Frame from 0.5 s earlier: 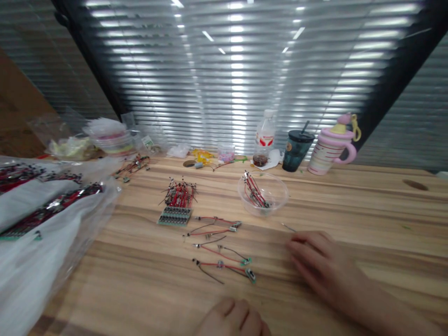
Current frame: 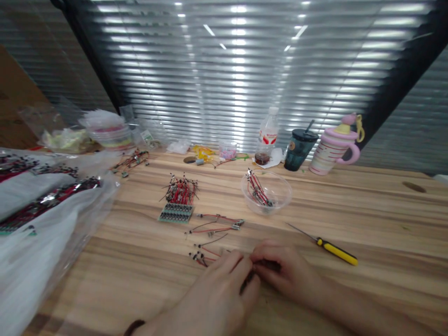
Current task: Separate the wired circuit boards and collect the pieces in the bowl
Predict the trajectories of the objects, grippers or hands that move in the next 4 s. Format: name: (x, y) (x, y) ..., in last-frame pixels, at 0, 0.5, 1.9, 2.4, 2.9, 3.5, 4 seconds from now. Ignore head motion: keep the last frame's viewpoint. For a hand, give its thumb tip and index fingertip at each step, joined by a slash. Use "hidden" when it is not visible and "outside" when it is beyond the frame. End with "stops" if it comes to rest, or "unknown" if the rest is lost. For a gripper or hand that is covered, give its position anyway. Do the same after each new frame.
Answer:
small circuit board with red and black wires: (204, 261) (199, 270) hidden hidden hidden hidden hidden
small circuit board with red and black wires: (211, 251) (237, 249) (242, 231) (237, 234) hidden hidden hidden
bunch of small wired circuit boards: (219, 225) (219, 225) (223, 238) (238, 268) (239, 268) stops
left hand: (248, 302)/(257, 289) (246, 291)/(255, 283) (239, 271)/(249, 270) (235, 277)/(241, 266) (231, 274)/(242, 265) (236, 266)/(239, 271) (239, 272)/(246, 266)
right hand: (255, 268)/(250, 272) (259, 272)/(254, 275) (258, 252)/(245, 249) (254, 261)/(240, 255) (253, 264)/(241, 262) (254, 259)/(243, 260) (243, 290)/(239, 267)

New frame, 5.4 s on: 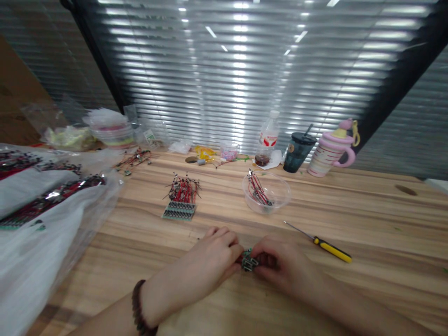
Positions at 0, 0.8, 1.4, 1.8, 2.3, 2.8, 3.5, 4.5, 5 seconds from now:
bunch of small wired circuit boards: (247, 260) (246, 257) (246, 260) (244, 259) (241, 258) (227, 260) (257, 205) (263, 196) (260, 196)
left hand: (241, 266)/(242, 265) (239, 267)/(252, 251) (239, 265)/(256, 258) (239, 263)/(250, 256) (233, 261)/(241, 250) (221, 219)/(222, 214) (208, 188)/(205, 182) (241, 135)/(233, 131) (239, 130)/(233, 124)
right hand: (261, 269)/(252, 267) (258, 261)/(252, 250) (254, 264)/(251, 242) (256, 262)/(247, 251) (245, 277)/(235, 251) (251, 265)/(242, 253) (278, 215)/(268, 207) (277, 198)/(277, 198) (278, 198)/(271, 202)

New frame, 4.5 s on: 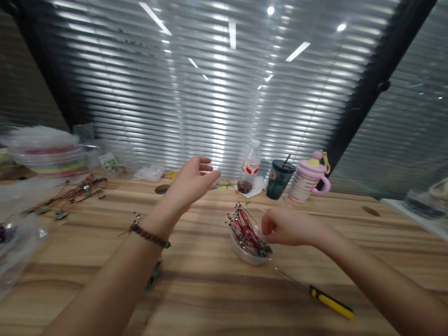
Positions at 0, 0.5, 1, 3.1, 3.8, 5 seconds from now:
yellow and black screwdriver: (323, 298) (323, 298) (323, 298) hidden (296, 304) (296, 304)
green circuit board panel with wires: (154, 273) (154, 273) (154, 273) (162, 299) (172, 306) outside
left hand: (224, 169)/(214, 162) (222, 167)/(214, 158) (221, 166)/(215, 157) (176, 326)/(182, 290) outside/(172, 307) outside/(188, 313)
right hand: (267, 240)/(266, 239) (267, 239)/(260, 243) (263, 248)/(258, 249) unknown

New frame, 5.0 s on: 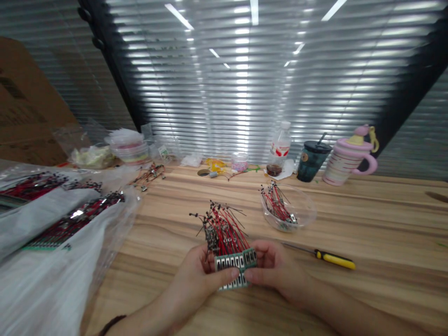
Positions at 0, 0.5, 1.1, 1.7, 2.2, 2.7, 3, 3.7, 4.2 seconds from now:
green circuit board panel with wires: (228, 254) (223, 247) (228, 255) (222, 252) (225, 255) (222, 259) (220, 261) (223, 260) (227, 262)
narrow wired circuit board section: (250, 257) (253, 242) (257, 243) (263, 242) (263, 244) stops
left hand: (242, 273)/(237, 250) (231, 258)/(231, 245) (233, 257)/(234, 236) (232, 249)/(229, 237) (236, 261)/(231, 239) (235, 257)/(231, 237) (234, 258)/(233, 235) (236, 255)/(234, 242) (239, 253)/(234, 245)
right hand: (246, 283)/(241, 258) (246, 251)/(246, 243) (249, 265)/(248, 244) (244, 249)/(249, 245) (242, 260)/(250, 255) (243, 259)/(246, 251) (243, 256)/(247, 250) (241, 257)/(244, 247) (239, 256)/(241, 242)

